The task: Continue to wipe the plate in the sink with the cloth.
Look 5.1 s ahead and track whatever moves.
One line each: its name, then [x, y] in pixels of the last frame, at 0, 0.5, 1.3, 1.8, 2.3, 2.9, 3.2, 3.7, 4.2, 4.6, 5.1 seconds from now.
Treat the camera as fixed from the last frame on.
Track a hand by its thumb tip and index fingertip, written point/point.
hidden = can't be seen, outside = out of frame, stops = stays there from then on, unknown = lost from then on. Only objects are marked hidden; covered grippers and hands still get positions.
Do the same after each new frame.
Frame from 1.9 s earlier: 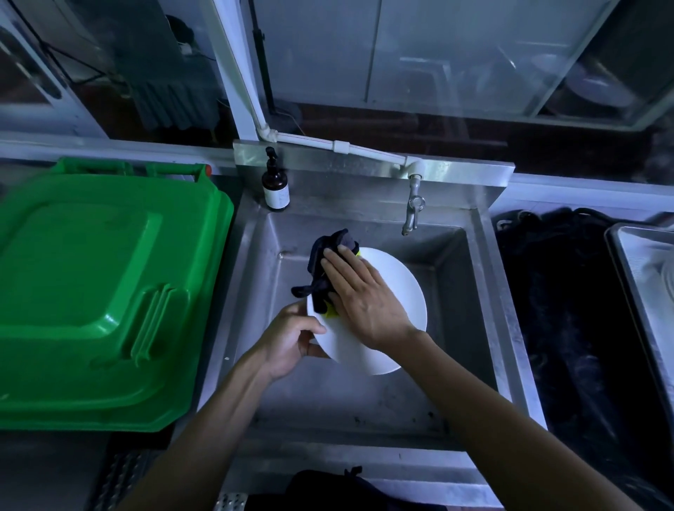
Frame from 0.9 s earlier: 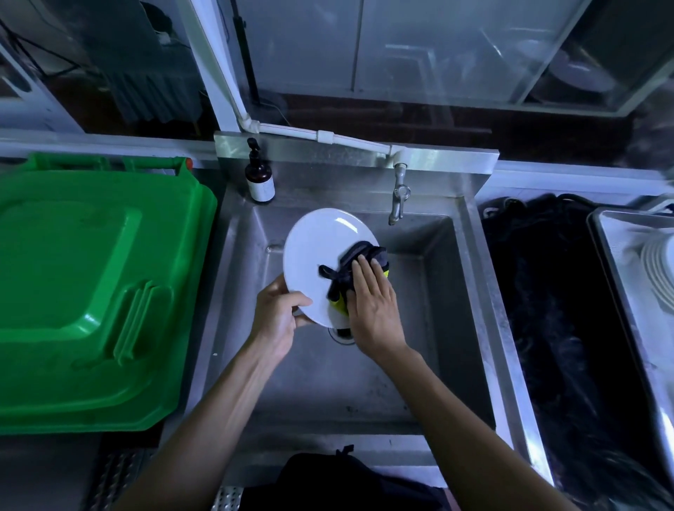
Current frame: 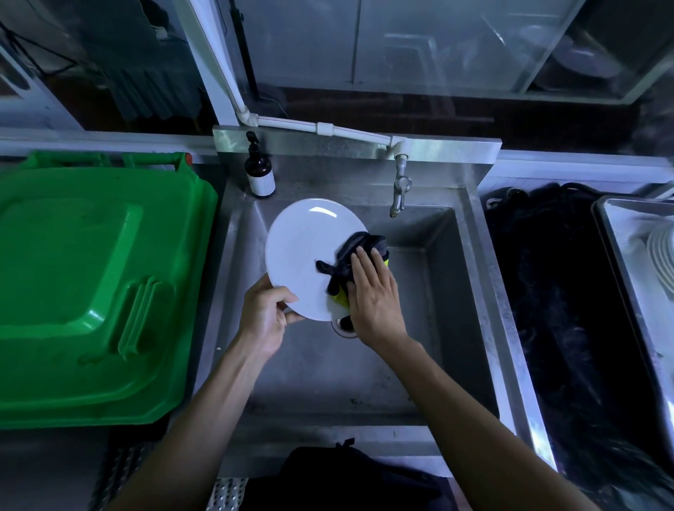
white round plate: [319, 259] [333, 274] [339, 288] [328, 260] [323, 257] [322, 266] [319, 270] [320, 295] [347, 272] [346, 276] [330, 259]
black and yellow cloth: [355, 267] [332, 265] [342, 246] [330, 278] [362, 283] [369, 285] [365, 287] [361, 277] [391, 261] [387, 272] [388, 291]
left hand: [294, 301]/[302, 275] [301, 307]/[315, 282] [308, 319]/[319, 299] [309, 308]/[314, 275] [301, 304]/[306, 279] [280, 298]/[292, 277] [270, 294]/[285, 273] [277, 297]/[307, 271] [279, 290]/[285, 283] [318, 261]/[335, 278] [316, 262]/[319, 255]
right hand: [353, 282]/[358, 254] [331, 282]/[326, 252] [340, 260]/[344, 231] [328, 298]/[332, 268] [357, 279]/[377, 255] [369, 268]/[376, 255] [363, 275]/[371, 261] [356, 274]/[362, 261] [402, 275]/[397, 249] [400, 293]/[393, 262] [381, 300]/[387, 269]

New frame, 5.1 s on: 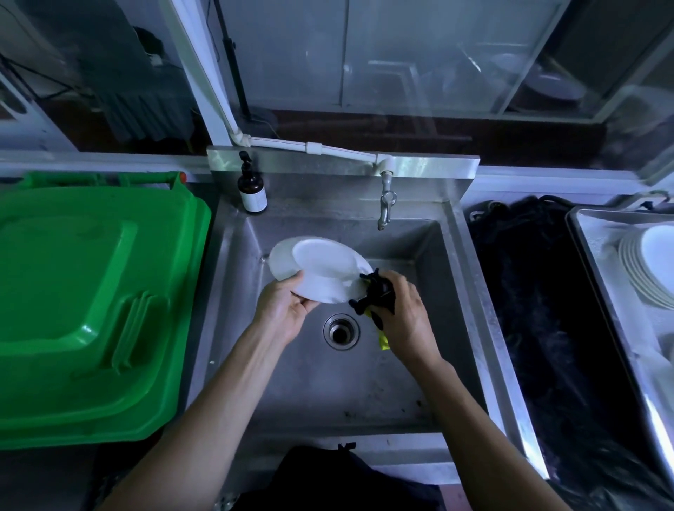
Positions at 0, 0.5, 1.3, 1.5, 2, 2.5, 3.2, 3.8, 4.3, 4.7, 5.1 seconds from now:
white round plate: [321, 270] [318, 269] [308, 261] [311, 262] [330, 281] [342, 299] [341, 302] [339, 298] [324, 273] [323, 270] [324, 280]
black and yellow cloth: [377, 299] [341, 287] [347, 287] [357, 284] [368, 270] [353, 264] [341, 252] [359, 281] [347, 288] [362, 295] [373, 293]
left hand: [308, 273]/[310, 267] [307, 282]/[308, 266] [298, 281]/[300, 263] [297, 283]/[300, 263] [308, 305]/[317, 286] [320, 311]/[331, 297] [325, 315]/[332, 298] [329, 317]/[333, 300] [315, 300]/[320, 279] [309, 296]/[313, 274] [299, 303]/[308, 283]
right hand: [371, 308]/[375, 278] [338, 285]/[342, 259] [347, 290]/[355, 266] [359, 278]/[368, 255] [373, 260]/[377, 240] [339, 269]/[336, 243] [338, 252]/[333, 235] [353, 281]/[363, 256] [345, 297]/[354, 271] [364, 291]/[377, 268] [378, 279]/[375, 262]

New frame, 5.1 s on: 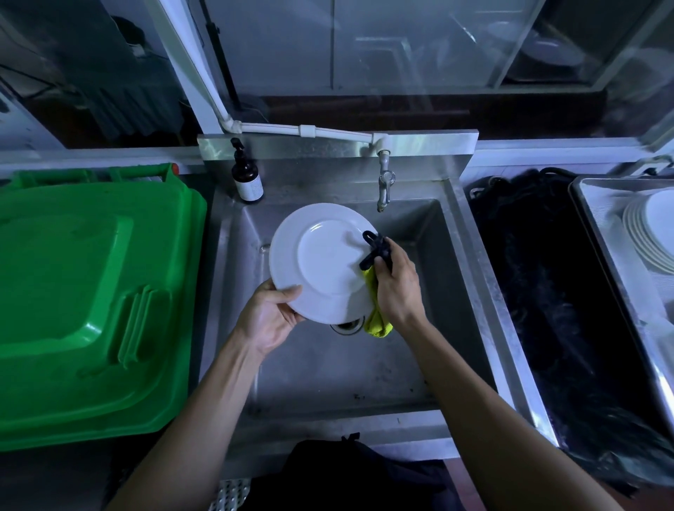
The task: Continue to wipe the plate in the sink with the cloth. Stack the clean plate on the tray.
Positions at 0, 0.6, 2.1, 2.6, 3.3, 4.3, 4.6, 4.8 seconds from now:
white round plate: [326, 263] [337, 287] [537, 264] outside outside outside stops
black and yellow cloth: [376, 274] [372, 264] [608, 326] outside outside outside outside outside
left hand: [302, 288]/[311, 268] [308, 304]/[319, 289] [487, 277]/[528, 279] outside outside outside outside [653, 361]/[648, 342]
right hand: [381, 260]/[377, 242] [375, 250]/[370, 229] [628, 333]/[636, 304] outside outside outside outside outside

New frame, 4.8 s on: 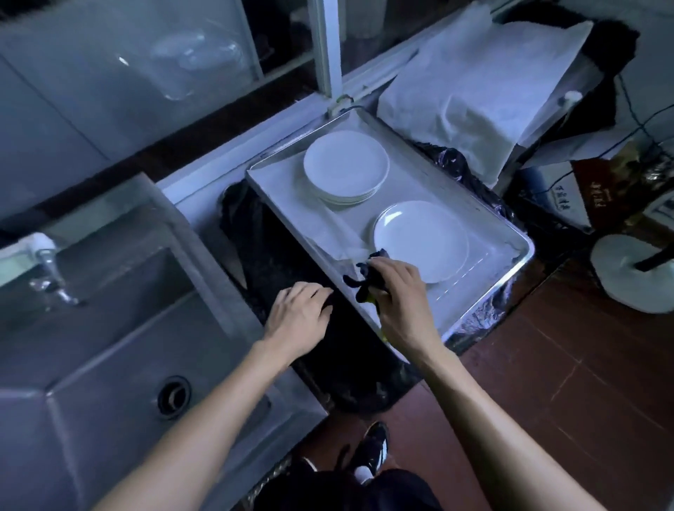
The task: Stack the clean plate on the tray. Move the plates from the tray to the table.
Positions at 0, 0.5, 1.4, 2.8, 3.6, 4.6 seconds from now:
white round plate: [421, 241] [421, 241] [421, 241] [426, 240] [421, 241] [492, 265]
black and yellow cloth: [371, 279] [251, 361] [252, 381] [284, 353] stops
small stack of white plates: [418, 245] [418, 245] [418, 245] [426, 242] [421, 243] [491, 268]
left hand: [329, 306]/[329, 288] [212, 376]/[214, 357] [215, 387]/[219, 367] [391, 240]/[384, 223] [392, 236]/[381, 212] [462, 247]/[451, 213]
right hand: [376, 290]/[369, 265] [263, 365]/[242, 350] [259, 375]/[254, 352] [465, 246]/[470, 229] [447, 238]/[462, 219] [531, 273]/[555, 247]

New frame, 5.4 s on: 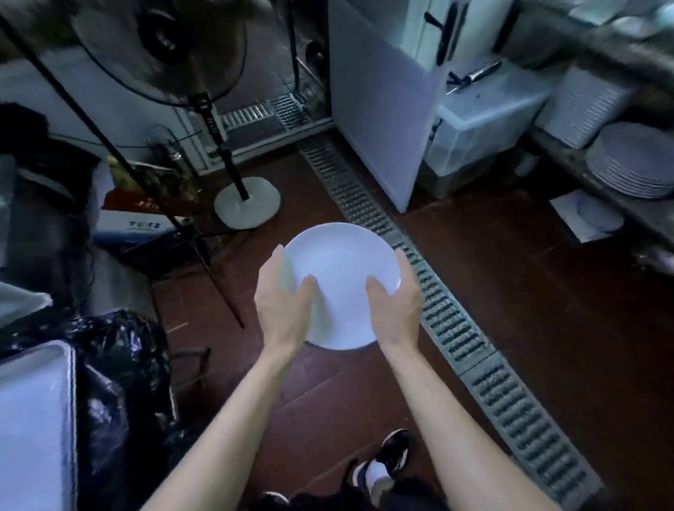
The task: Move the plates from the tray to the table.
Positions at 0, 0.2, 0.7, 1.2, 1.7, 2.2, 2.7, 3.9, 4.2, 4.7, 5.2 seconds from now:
white round plate: [340, 286] [437, 256] [579, 224] outside outside outside outside outside outside outside outside
small stack of white plates: [340, 289] [435, 259] [574, 228] [672, 188] outside outside outside outside outside outside outside
left hand: [307, 278]/[281, 246] [406, 245]/[380, 212] [547, 207]/[536, 177] [645, 163]/[648, 139] outside outside outside outside outside outside outside
right hand: [372, 277]/[400, 250] [473, 254]/[502, 231] [621, 232]/[658, 220] outside outside outside outside outside outside outside outside

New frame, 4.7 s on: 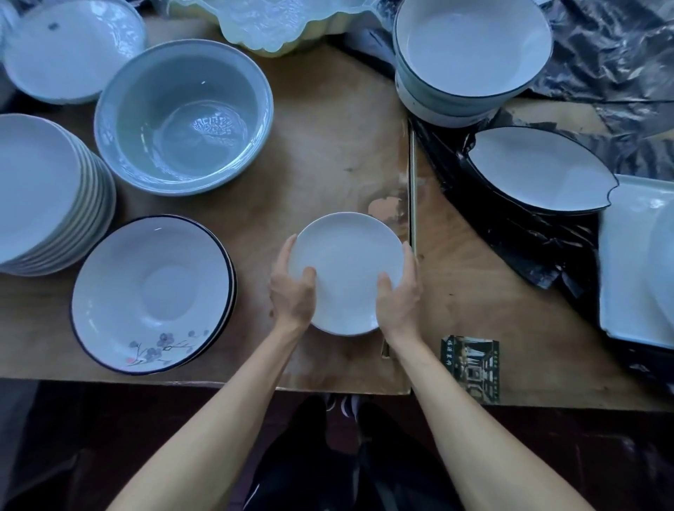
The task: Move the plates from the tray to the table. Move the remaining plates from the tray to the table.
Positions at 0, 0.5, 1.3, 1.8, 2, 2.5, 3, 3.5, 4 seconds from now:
left hand: [310, 271]/[297, 236] [312, 255]/[300, 226] [509, 302]/[513, 286] outside outside outside outside outside unknown
right hand: [385, 276]/[406, 246] [389, 272]/[401, 243] [549, 359]/[564, 337] outside outside outside outside unknown

